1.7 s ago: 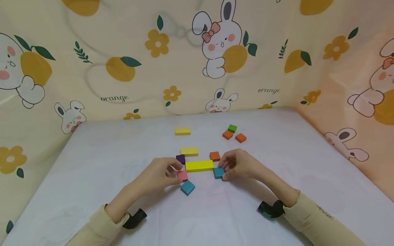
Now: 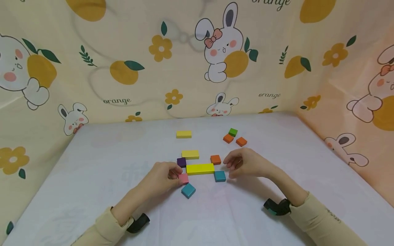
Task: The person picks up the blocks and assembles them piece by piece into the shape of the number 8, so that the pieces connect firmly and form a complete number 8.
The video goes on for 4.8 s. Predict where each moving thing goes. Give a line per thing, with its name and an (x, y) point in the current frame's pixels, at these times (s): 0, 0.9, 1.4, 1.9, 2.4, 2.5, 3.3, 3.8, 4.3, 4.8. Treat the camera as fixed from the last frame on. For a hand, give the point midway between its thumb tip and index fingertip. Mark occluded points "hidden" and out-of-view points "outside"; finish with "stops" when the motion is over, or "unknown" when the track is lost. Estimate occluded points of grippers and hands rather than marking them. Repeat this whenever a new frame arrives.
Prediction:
orange square block: (241, 141) (241, 141) (240, 142) (241, 142) (241, 142) (240, 142) (240, 142) (238, 140) (226, 150) (222, 169)
right hand: (230, 170) (242, 136) (243, 138) (244, 143) (245, 143) (245, 144) (244, 143) (242, 141) (229, 151) (227, 169)

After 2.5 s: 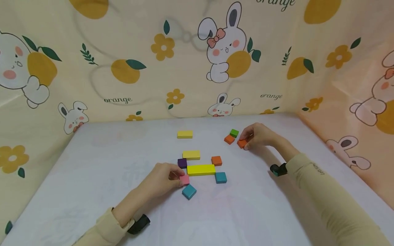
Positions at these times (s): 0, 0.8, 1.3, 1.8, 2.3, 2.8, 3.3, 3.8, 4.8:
orange square block: (242, 143) (241, 143) (240, 141) (228, 151) (224, 170) (231, 186) (230, 190) (231, 195) (220, 190)
right hand: (246, 145) (245, 144) (243, 142) (231, 152) (228, 171) (232, 186) (232, 192) (237, 196) (228, 192)

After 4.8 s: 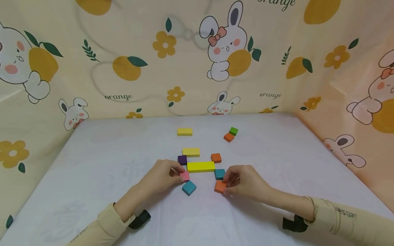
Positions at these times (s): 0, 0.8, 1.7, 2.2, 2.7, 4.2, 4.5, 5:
right hand: (228, 188) (225, 188) (226, 185) (222, 170) (211, 152) (200, 151) stops

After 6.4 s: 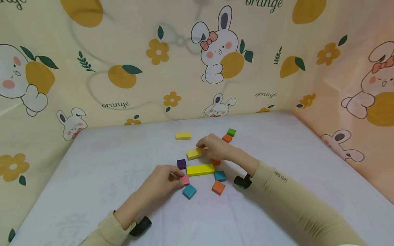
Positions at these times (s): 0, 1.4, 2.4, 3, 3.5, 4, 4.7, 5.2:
pale yellow rectangular block: (195, 153) (204, 189) (203, 193) stops
left hand: (189, 181) (188, 180) (188, 179) (188, 179) (188, 175) (191, 189) (192, 191) (191, 192)
right hand: (202, 151) (213, 189) (211, 193) stops

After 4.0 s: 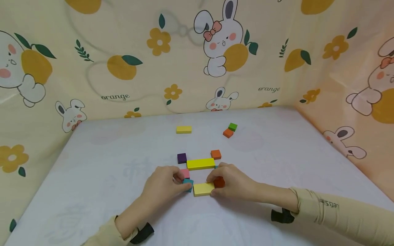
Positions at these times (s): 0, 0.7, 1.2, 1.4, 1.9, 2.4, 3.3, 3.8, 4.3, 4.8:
right hand: (213, 189) (213, 188) (214, 188) (214, 188) (214, 188) (224, 181) (224, 183) (224, 183) (223, 176) (226, 141)

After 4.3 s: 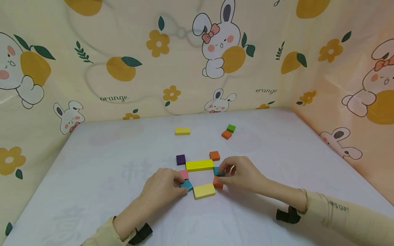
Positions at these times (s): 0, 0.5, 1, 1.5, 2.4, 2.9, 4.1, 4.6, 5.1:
left hand: (190, 188) (190, 188) (190, 189) (188, 179) (185, 160) stops
right hand: (222, 176) (225, 142) (223, 150) (221, 153) (221, 155) (228, 142) (231, 134) stops

